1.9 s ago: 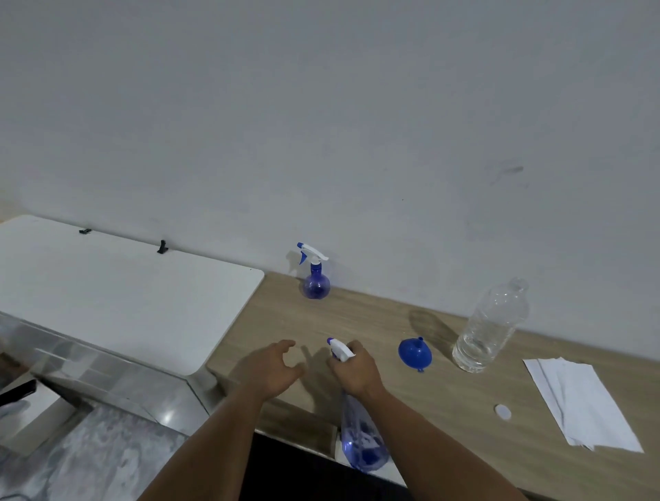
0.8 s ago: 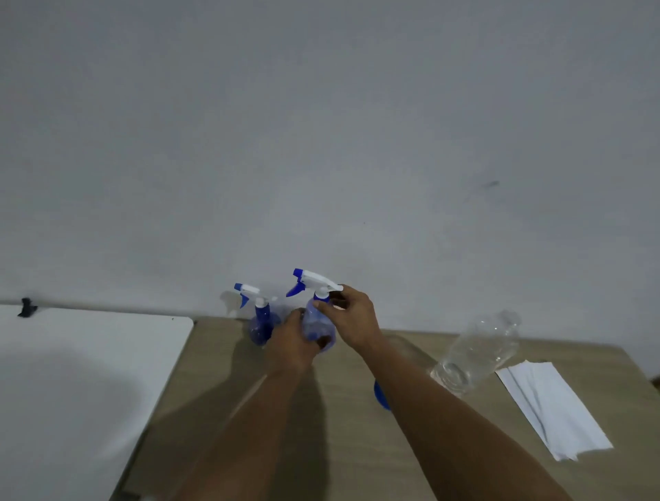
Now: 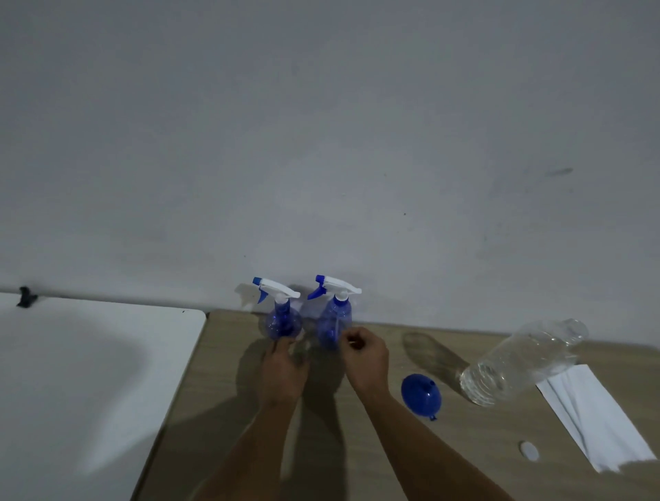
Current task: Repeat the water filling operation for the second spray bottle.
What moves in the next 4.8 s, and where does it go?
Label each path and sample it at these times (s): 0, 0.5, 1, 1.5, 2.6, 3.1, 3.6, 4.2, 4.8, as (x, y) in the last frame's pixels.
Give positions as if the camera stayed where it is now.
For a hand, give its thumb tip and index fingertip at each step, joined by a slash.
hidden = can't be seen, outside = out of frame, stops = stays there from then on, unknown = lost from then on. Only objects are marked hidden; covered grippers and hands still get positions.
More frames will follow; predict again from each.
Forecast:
round dark-blue spray bottle: (283, 321) (282, 321) (318, 369) (428, 449) (428, 466) (423, 461) (421, 461) (428, 456) (436, 461)
white and blue trigger spray head with tube: (276, 289) (277, 290) (322, 334) (452, 418) (447, 438) (454, 445) (452, 442) (464, 426) (503, 439)
left hand: (309, 352)/(297, 343) (272, 330)/(275, 314) (316, 382)/(310, 356) (450, 478)/(439, 447) (432, 474)/(429, 458) (426, 475)/(427, 464) (426, 478)/(430, 461) (441, 488)/(437, 458) (454, 499)/(443, 459)
right hand: (340, 340)/(337, 343) (275, 313)/(285, 302) (318, 352)/(324, 345) (436, 436)/(437, 422) (442, 461)/(444, 435) (435, 456)/(442, 433) (435, 459)/(441, 435) (453, 447)/(454, 428) (503, 457)/(503, 469)

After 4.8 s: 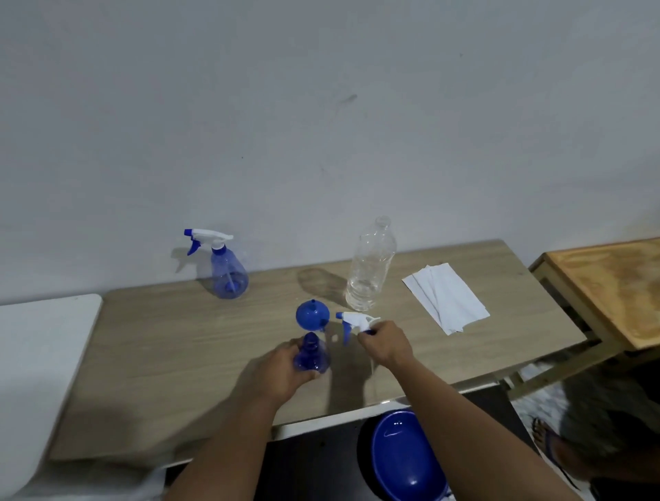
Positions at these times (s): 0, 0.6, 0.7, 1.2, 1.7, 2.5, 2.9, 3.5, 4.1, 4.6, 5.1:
round dark-blue spray bottle: (311, 354) (305, 349) (304, 347) (304, 345) (305, 345) (308, 346) (305, 350) (311, 336) (313, 330) stops
blue plastic funnel: (312, 314) (312, 314) (312, 314) (310, 321) (306, 298) (304, 306) (307, 317) (313, 303) (313, 298) stops
left hand: (320, 374)/(312, 349) (314, 365)/(302, 338) (313, 364)/(303, 340) (312, 359)/(295, 326) (311, 358)/(294, 329) (310, 367)/(310, 345) (311, 355)/(310, 349) (314, 339)/(314, 334) (318, 348)/(286, 310) (331, 326)/(292, 275) (324, 322)/(300, 286)
right hand: (360, 337)/(364, 346) (352, 332)/(358, 331) (337, 317)/(345, 320) (299, 317)/(311, 300) (295, 304)/(311, 289) (300, 325)/(322, 310) (297, 346)/(317, 296) (302, 329)/(320, 290) (365, 290)/(364, 290) (354, 268)/(394, 240) (366, 256)/(393, 246)

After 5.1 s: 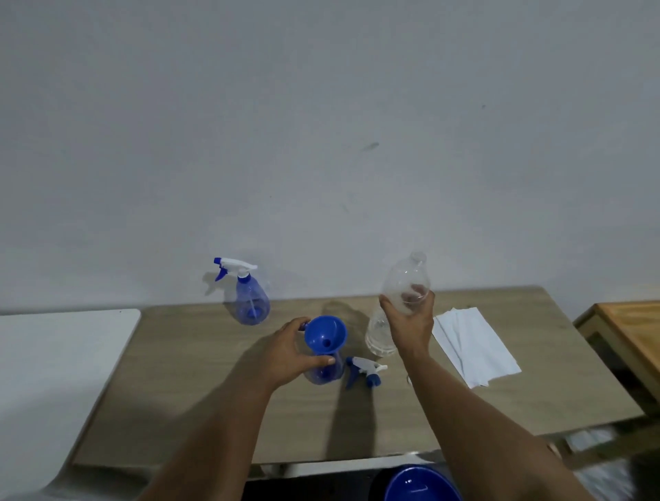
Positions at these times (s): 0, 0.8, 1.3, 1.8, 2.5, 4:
clear plastic water bottle: (399, 304) (393, 363) (403, 390) stops
left hand: (332, 361)/(313, 322) (339, 363)/(316, 317) (337, 365)/(326, 335) (337, 365)/(325, 332) (334, 362)/(326, 333) (334, 363)/(322, 330)
right hand: (380, 297)/(410, 288) (363, 353)/(374, 322) (371, 383)/(379, 350) (375, 389)/(384, 359) stops

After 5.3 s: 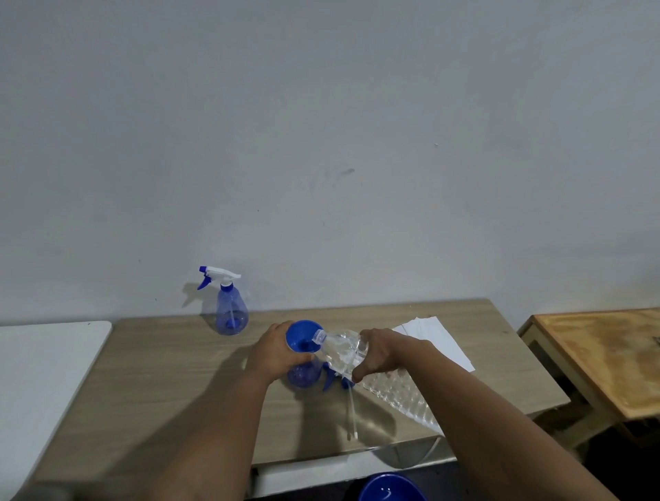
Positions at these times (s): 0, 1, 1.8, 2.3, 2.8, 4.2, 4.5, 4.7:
round dark-blue spray bottle: (303, 371) (305, 367) (304, 366) (303, 366) (307, 368) (287, 375) stops
white and blue trigger spray head with tube: (334, 377) (334, 377) (334, 377) (334, 377) (334, 377) (334, 377) (334, 377) (330, 359)
clear plastic water bottle: (382, 379) (373, 301) (359, 316) stops
left hand: (315, 360)/(306, 332) (314, 356)/(298, 331) (307, 368)/(284, 323) (302, 381)/(283, 349) (307, 366)/(303, 360) (284, 378)/(285, 368) (286, 376)/(285, 371) (289, 380)/(287, 377)
right hand: (355, 379)/(363, 352) (356, 300)/(379, 278) (347, 336)/(380, 301) (342, 344)/(339, 348) (296, 354)/(306, 323) (293, 355)/(311, 339) (309, 356)/(318, 339) (331, 365)/(332, 362)

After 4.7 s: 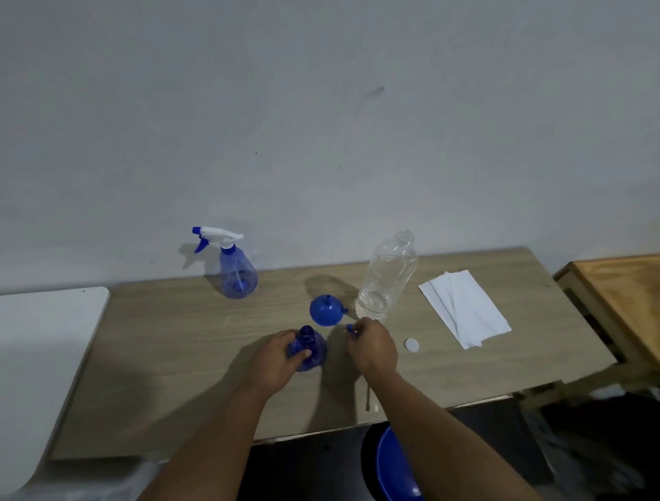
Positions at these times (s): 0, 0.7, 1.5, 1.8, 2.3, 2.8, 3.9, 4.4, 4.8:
round dark-blue spray bottle: (307, 348) (316, 361) (321, 361) (321, 367) stops
white and blue trigger spray head with tube: (354, 331) (345, 320) (319, 314) (312, 342) stops
left hand: (308, 354)/(305, 351) (317, 365)/(314, 365) (317, 367)/(318, 363) (308, 368)/(308, 369) (309, 368)/(309, 366) (306, 365)/(313, 359) (303, 371)/(306, 367) (307, 373)/(309, 374) (310, 370)/(313, 371)
right hand: (354, 334)/(354, 330) (351, 334)/(354, 338) (320, 326)/(316, 312) (319, 354)/(314, 338) (314, 357)/(317, 340) (321, 356)/(319, 342) (322, 360)/(320, 333) (314, 357)/(324, 341) (317, 355)/(318, 340)

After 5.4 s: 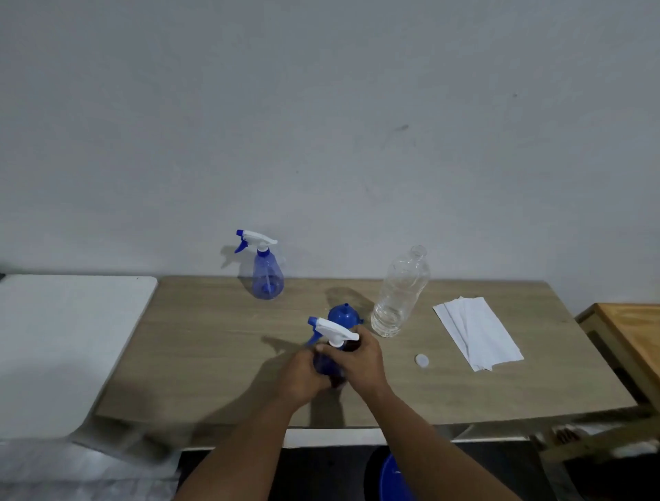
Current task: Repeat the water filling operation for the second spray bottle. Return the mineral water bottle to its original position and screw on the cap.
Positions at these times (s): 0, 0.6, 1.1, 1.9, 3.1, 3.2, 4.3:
round dark-blue spray bottle: (328, 364) (288, 354) (304, 443) (305, 448) (192, 286) (188, 277) (205, 278)
white and blue trigger spray head with tube: (332, 331) (267, 293) (267, 370) (270, 374) (175, 237) (174, 229) (198, 251)
left hand: (340, 384)/(334, 365) (275, 373)/(242, 330) (214, 389)/(187, 358) (220, 385)/(186, 358) (216, 305)/(198, 281) (211, 294)/(194, 274) (203, 297)/(201, 290)
right hand: (319, 349)/(340, 344) (253, 302)/(243, 299) (258, 381)/(268, 394) (260, 386)/(268, 395) (161, 266)/(183, 250) (167, 260)/(184, 248) (216, 280)/(221, 270)

